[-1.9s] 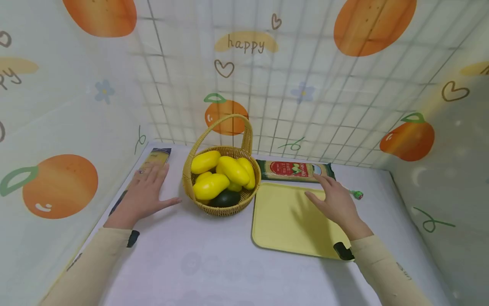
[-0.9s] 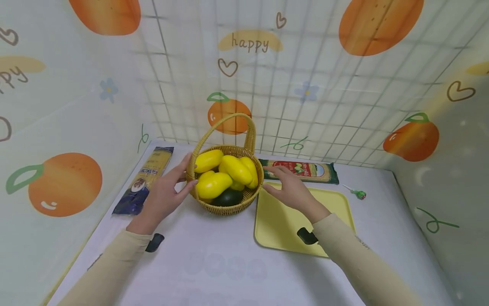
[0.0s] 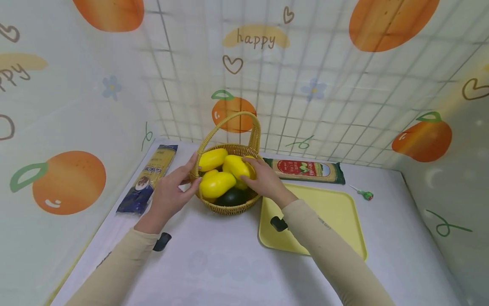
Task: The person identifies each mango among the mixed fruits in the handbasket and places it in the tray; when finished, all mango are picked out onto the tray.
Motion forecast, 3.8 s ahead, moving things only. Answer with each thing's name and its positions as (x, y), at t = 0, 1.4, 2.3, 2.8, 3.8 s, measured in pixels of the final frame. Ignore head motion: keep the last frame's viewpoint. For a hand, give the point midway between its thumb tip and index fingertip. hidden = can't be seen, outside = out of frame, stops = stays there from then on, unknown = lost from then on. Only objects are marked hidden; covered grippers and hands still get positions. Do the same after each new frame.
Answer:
yellow mango: (238, 168) (284, 179) (282, 194) (280, 195) (280, 198)
right hand: (240, 167) (283, 181) (279, 195) (279, 186) (217, 186)

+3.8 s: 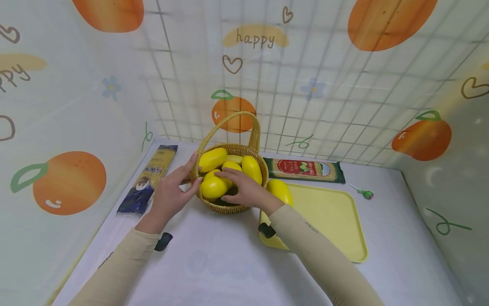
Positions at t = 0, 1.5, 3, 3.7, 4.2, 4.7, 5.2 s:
yellow mango with green tip: (215, 184) (278, 180) (311, 195) stops
yellow mango: (251, 170) (251, 170) (251, 170) (251, 170) (248, 168) (244, 168) (242, 166)
right hand: (217, 185) (280, 181) (314, 190) (264, 168) (244, 167) stops

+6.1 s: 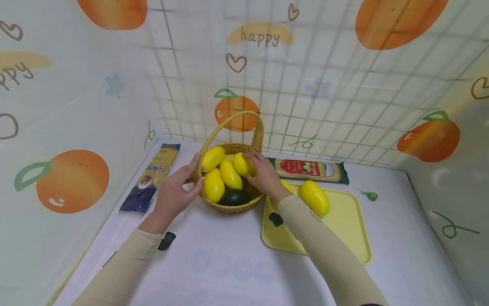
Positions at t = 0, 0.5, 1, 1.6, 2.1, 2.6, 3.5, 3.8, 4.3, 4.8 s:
yellow mango: (243, 165) (243, 165) (246, 164) (298, 179) (346, 198) (346, 206) stops
right hand: (244, 165) (241, 166) (242, 163) (294, 176) (342, 192) (342, 199) (292, 178) (259, 175) (235, 171) (230, 169)

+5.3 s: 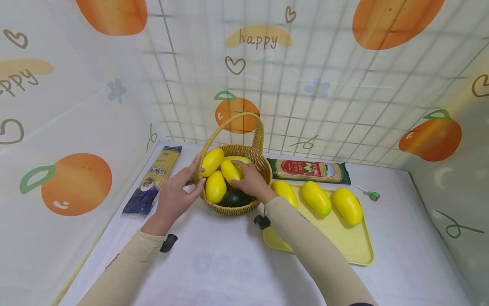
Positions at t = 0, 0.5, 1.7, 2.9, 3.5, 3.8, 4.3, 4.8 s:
yellow mango: (231, 173) (241, 171) (282, 226) stops
right hand: (229, 171) (239, 171) (280, 228) (243, 186) (216, 180) (211, 181) (209, 184) (214, 180)

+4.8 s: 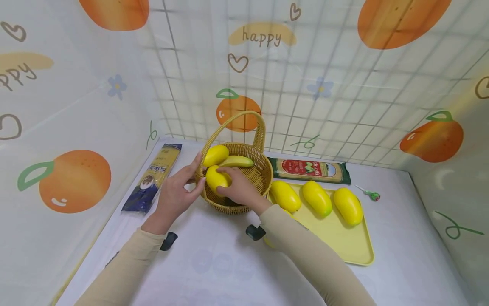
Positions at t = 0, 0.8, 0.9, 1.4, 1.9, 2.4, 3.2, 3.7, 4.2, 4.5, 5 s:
yellow mango: (218, 179) (256, 184) (269, 189) (315, 213) (321, 231) (323, 221) stops
yellow mango: (215, 156) (215, 156) (215, 156) (215, 156) (215, 156) (215, 156) (215, 156) (233, 179) (231, 179) (232, 180) (234, 176)
right hand: (215, 179) (255, 186) (266, 190) (313, 214) (318, 229) (317, 216) (252, 178) (235, 174) stops

